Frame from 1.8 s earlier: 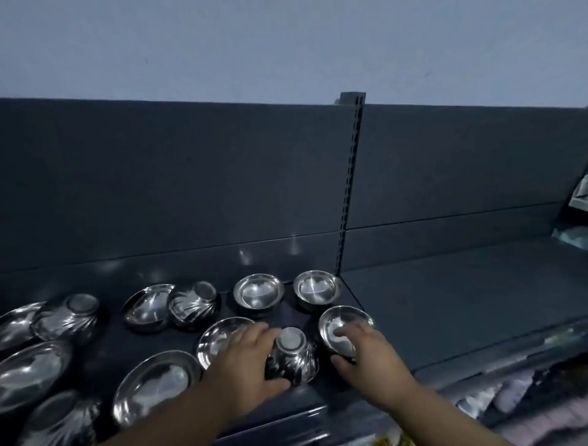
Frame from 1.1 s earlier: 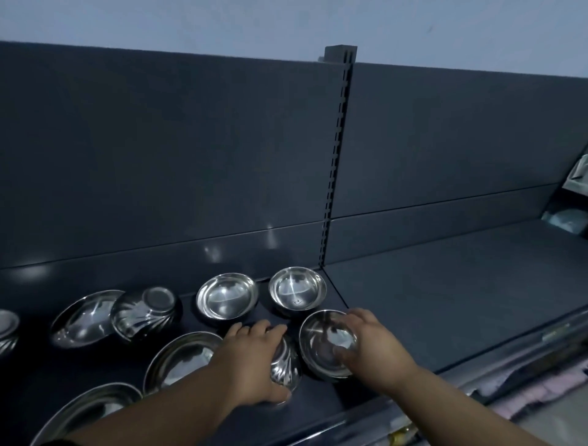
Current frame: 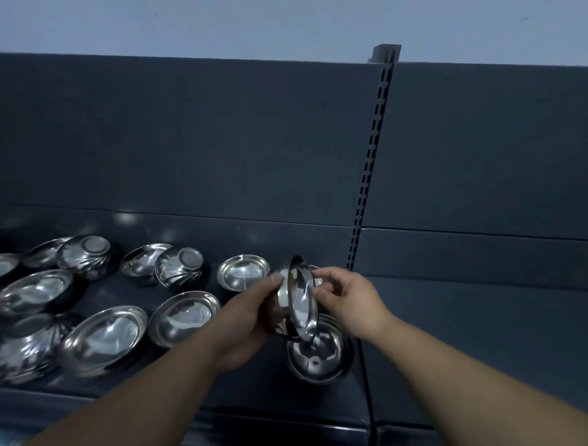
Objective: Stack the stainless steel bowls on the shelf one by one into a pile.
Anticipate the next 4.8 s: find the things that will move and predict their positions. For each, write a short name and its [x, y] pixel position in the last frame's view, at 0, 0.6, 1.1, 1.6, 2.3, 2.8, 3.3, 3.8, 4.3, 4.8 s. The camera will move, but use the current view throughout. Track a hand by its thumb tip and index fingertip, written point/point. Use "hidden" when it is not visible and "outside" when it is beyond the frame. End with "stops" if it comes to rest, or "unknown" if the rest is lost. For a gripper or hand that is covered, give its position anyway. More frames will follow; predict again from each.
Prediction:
stainless steel bowl: [319, 350] [319, 350] [319, 350] [319, 350] [319, 350] [318, 361] [298, 347] stops
stainless steel bowl: [294, 299] [280, 295] [299, 322] [317, 354] [319, 355] [319, 350] [297, 335] stops
stainless steel bowl: [317, 275] [313, 283] [335, 260] [325, 331] [321, 333] [321, 327] [296, 315] stops
stainless steel bowl: [185, 319] [185, 319] [185, 319] [185, 319] [185, 319] [185, 319] [185, 319] [190, 321] [219, 282] [297, 289]
left hand: [285, 278]/[312, 288] [261, 298]/[271, 292] [269, 308]/[280, 317] [285, 334]/[285, 323] [282, 329]/[285, 321] [287, 318]/[288, 312] [226, 327]/[223, 301] [133, 326]/[139, 297] [196, 286]/[206, 272] [269, 289]/[276, 280]
right hand: [311, 289]/[308, 279] [324, 289]/[334, 288] [364, 269]/[359, 265] [359, 324]/[356, 327] [359, 327]/[350, 337] [346, 317]/[344, 332] [289, 299]/[292, 294] [203, 325]/[225, 313] [243, 284]/[242, 281] [350, 292]/[342, 308]

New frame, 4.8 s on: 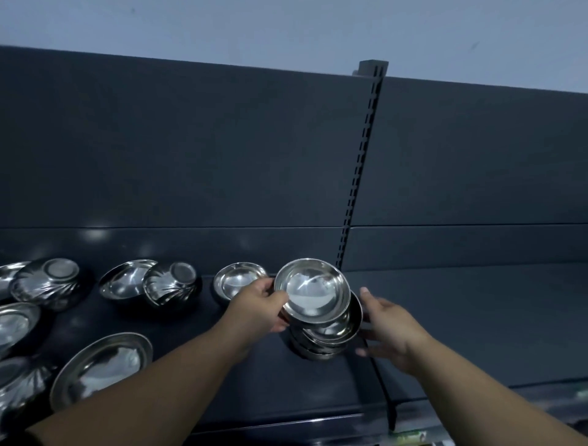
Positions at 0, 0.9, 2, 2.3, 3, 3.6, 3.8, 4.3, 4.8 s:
stainless steel bowl: [317, 349] [317, 336] [322, 309] stops
stainless steel bowl: [321, 337] [317, 327] [323, 299] stops
stainless steel bowl: [331, 323] [321, 315] [324, 288] stops
stainless steel bowl: [311, 292] [318, 298] [328, 275] stops
stainless steel bowl: [102, 371] [102, 371] [113, 368] [104, 376] [171, 362] [155, 368] stops
stainless steel bowl: [18, 391] [18, 391] [18, 391] [14, 395] [91, 374] [143, 322] [167, 310] [164, 324] [178, 347]
stainless steel bowl: [240, 282] [240, 282] [240, 282] [240, 282] [240, 282] [240, 282] [240, 282] [244, 284] [228, 283]
left hand: [286, 295]/[288, 286] [284, 302]/[290, 299] [139, 359]/[129, 328] [25, 390]/[0, 340] [93, 407]/[92, 330] [127, 316]/[145, 303] [144, 299]/[155, 295] [129, 306]/[138, 318] [145, 326]/[153, 331]
right hand: [359, 289]/[350, 304] [339, 290]/[337, 293] [212, 359]/[222, 339] [126, 352]/[151, 338] [207, 350]/[202, 349] [168, 301]/[162, 282] [197, 286]/[190, 289] [242, 296]/[272, 285] [251, 293]/[243, 293]

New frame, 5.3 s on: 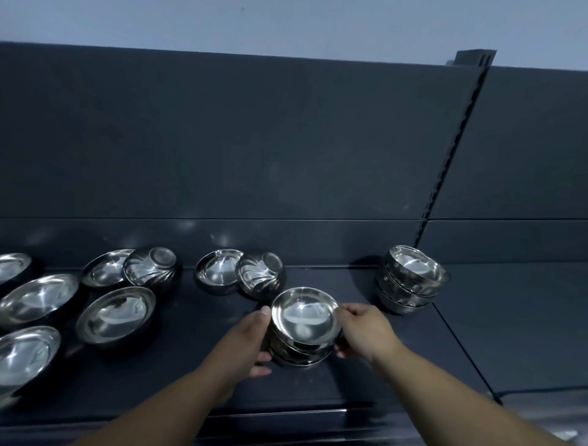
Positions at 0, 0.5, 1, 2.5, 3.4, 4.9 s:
stainless steel bowl: [300, 353] [327, 324] [336, 313] [336, 313] [336, 306] [334, 301]
stainless steel bowl: [301, 339] [326, 314] [337, 303] [337, 303] [336, 298] [336, 291]
stainless steel bowl: [305, 318] [328, 293] [336, 284] [347, 290] [338, 287] [340, 280]
stainless steel bowl: [261, 275] [261, 275] [266, 272] [343, 260] [335, 266] [342, 265]
stainless steel bowl: [25, 360] [25, 360] [25, 360] [25, 360] [25, 360] [52, 362]
stainless steel bowl: [116, 315] [116, 315] [116, 315] [116, 315] [116, 315] [133, 320]
left hand: [267, 305]/[272, 306] [299, 301]/[299, 287] [286, 285]/[272, 250] [333, 225]/[349, 257] [320, 273]/[322, 263] outside
right hand: [336, 312]/[325, 319] [350, 287]/[356, 286] [357, 292]/[362, 280] [366, 252]/[362, 255] [348, 297]/[358, 266] [142, 322]/[148, 311]

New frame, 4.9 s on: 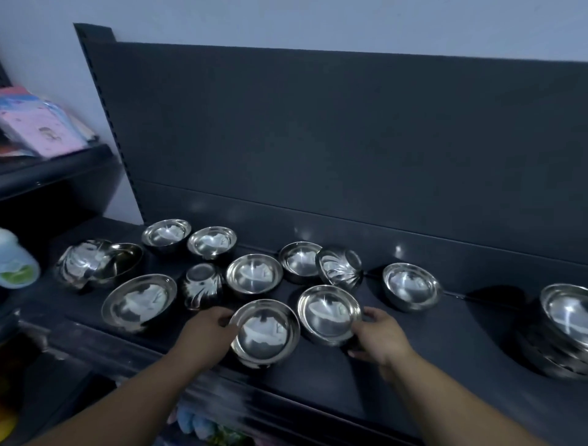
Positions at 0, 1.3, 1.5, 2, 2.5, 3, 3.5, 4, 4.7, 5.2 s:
stainless steel bowl: [265, 333] [400, 346] [400, 350] [400, 350] [400, 350] [400, 350] [400, 350] [407, 349] [461, 336] [460, 327]
stainless steel bowl: [328, 315] [390, 326] [391, 333] [391, 333] [391, 333] [391, 333] [391, 333] [402, 339] [458, 325] [463, 317]
stainless steel bowl: [339, 267] [339, 267] [339, 267] [343, 266] [381, 253] [411, 317] [407, 326] [416, 325] [469, 313] [467, 306]
stainless steel bowl: [411, 286] [411, 286] [411, 286] [409, 284] [438, 275] [455, 264] [403, 299] [411, 304] [458, 291] [461, 287]
left hand: [240, 320]/[236, 312] [376, 312]/[375, 305] [359, 297]/[352, 288] [339, 274]/[341, 275] [380, 273]/[388, 268] [392, 337]/[400, 329] [385, 307]/[367, 282] [409, 343]/[382, 281] [480, 322]/[437, 275] [433, 338]/[403, 297]
right hand: [348, 322]/[352, 312] [428, 310]/[432, 320] [435, 294]/[435, 306] [424, 298]/[420, 294] [460, 285]/[454, 284] [484, 279]/[475, 274] [442, 291]/[437, 290] [448, 310]/[445, 302] [489, 341]/[498, 303] [471, 368]/[466, 345]

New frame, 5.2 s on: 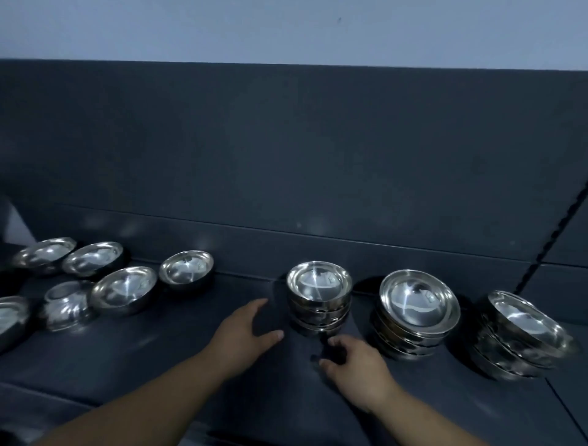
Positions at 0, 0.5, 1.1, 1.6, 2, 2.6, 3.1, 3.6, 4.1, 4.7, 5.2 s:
stainless steel bowl: [12, 319] [12, 319] [12, 319] [13, 335] [12, 328] [151, 299] [205, 325] [196, 334] stops
stainless steel bowl: [124, 289] [124, 289] [122, 289] [129, 293] [129, 291] [218, 273] [226, 301] [200, 311] [197, 315] stops
stainless steel bowl: [187, 269] [187, 269] [187, 269] [187, 269] [187, 269] [187, 269] [187, 269] [187, 269] [187, 269] [183, 271] [144, 293]
left hand: [283, 335]/[267, 298] [114, 325]/[113, 295] [37, 320]/[39, 275] [27, 305]/[24, 281] outside [128, 298]/[130, 295] [181, 319]/[187, 313] [174, 306]/[180, 303] [114, 297]/[111, 280] [75, 311]/[73, 277] [73, 315]/[79, 274]
right hand: [316, 361]/[325, 338] [170, 331]/[187, 312] [126, 294]/[150, 299] [138, 308]/[144, 307] [140, 305]/[141, 304] [229, 296]/[226, 294] [248, 312]/[241, 314] [224, 308]/[229, 318] [178, 281]/[198, 268] [143, 292]/[158, 275] [125, 290]/[149, 273]

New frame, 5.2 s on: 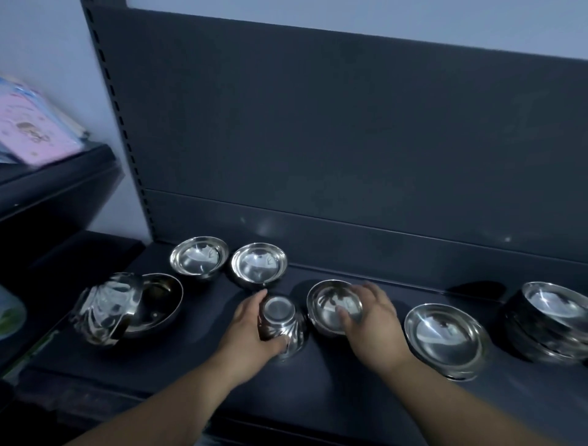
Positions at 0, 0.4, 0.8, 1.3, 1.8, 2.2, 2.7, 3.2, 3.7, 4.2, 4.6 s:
stainless steel bowl: [446, 362] [446, 362] [446, 362] [446, 362] [446, 362] [446, 362] [446, 362] [448, 348] [444, 343] [444, 343] hidden
stainless steel bowl: [281, 326] [283, 329] [284, 320] [368, 300] [460, 331] [462, 345] [462, 345] [459, 324] [454, 319] [454, 319] hidden
stainless steel bowl: [335, 308] [341, 310] [344, 299] [420, 273] [484, 287] [440, 301] [426, 313] [434, 296] [440, 292] stops
left hand: [287, 338]/[268, 287] [299, 344]/[265, 294] [275, 303]/[267, 303] [360, 309]/[363, 288] [438, 358]/[463, 354] [415, 345]/[429, 323] [429, 331]/[431, 314] [455, 326]/[417, 285] [396, 377]/[365, 340] [251, 347]/[239, 311] [87, 302]/[60, 276]
right hand: [338, 309]/[348, 287] [349, 328]/[367, 297] [337, 314]/[361, 290] [461, 276]/[451, 279] [544, 305]/[538, 300] [494, 298]/[490, 305] [484, 307]/[474, 319] [493, 313]/[477, 307] [454, 399]/[448, 378] [317, 363]/[322, 332] [187, 330]/[206, 312]

